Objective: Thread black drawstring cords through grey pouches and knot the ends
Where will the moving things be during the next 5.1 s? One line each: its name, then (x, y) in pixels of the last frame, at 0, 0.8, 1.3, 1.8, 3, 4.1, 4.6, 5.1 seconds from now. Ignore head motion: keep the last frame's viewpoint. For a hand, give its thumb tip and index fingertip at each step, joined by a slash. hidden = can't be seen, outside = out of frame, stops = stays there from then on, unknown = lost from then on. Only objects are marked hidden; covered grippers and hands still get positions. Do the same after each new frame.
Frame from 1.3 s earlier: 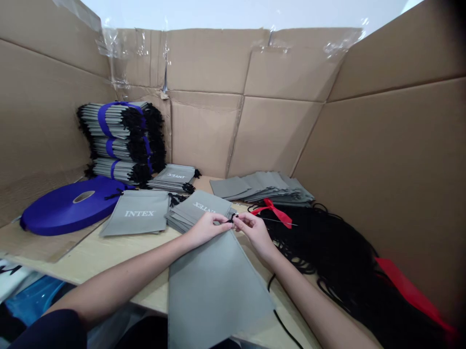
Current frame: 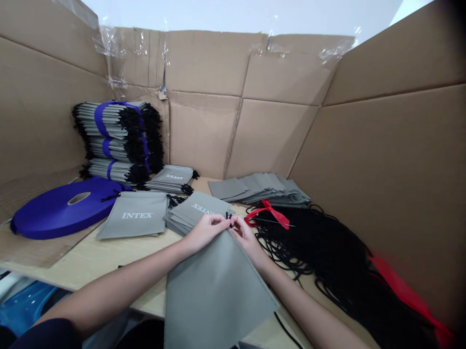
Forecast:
grey fabric pouch: (215, 293) (204, 307) (199, 310) (211, 307) (211, 291) (218, 289) (217, 285) (215, 294)
black drawstring cord: (230, 219) (223, 242) (225, 243) (229, 238) (226, 228) (226, 223) (226, 222) (232, 229)
left hand: (233, 221)/(231, 232) (224, 247)/(225, 238) (227, 245)/(229, 243) (228, 242)/(229, 240) (226, 233)/(226, 230) (225, 225)/(221, 225) (224, 224)/(225, 222) (229, 232)/(229, 233)
right hand: (228, 227)/(230, 228) (231, 243)/(220, 246) (233, 245)/(222, 247) (235, 244)/(228, 246) (227, 226)/(228, 230) (227, 224)/(228, 225) (229, 220)/(227, 226) (231, 225)/(235, 230)

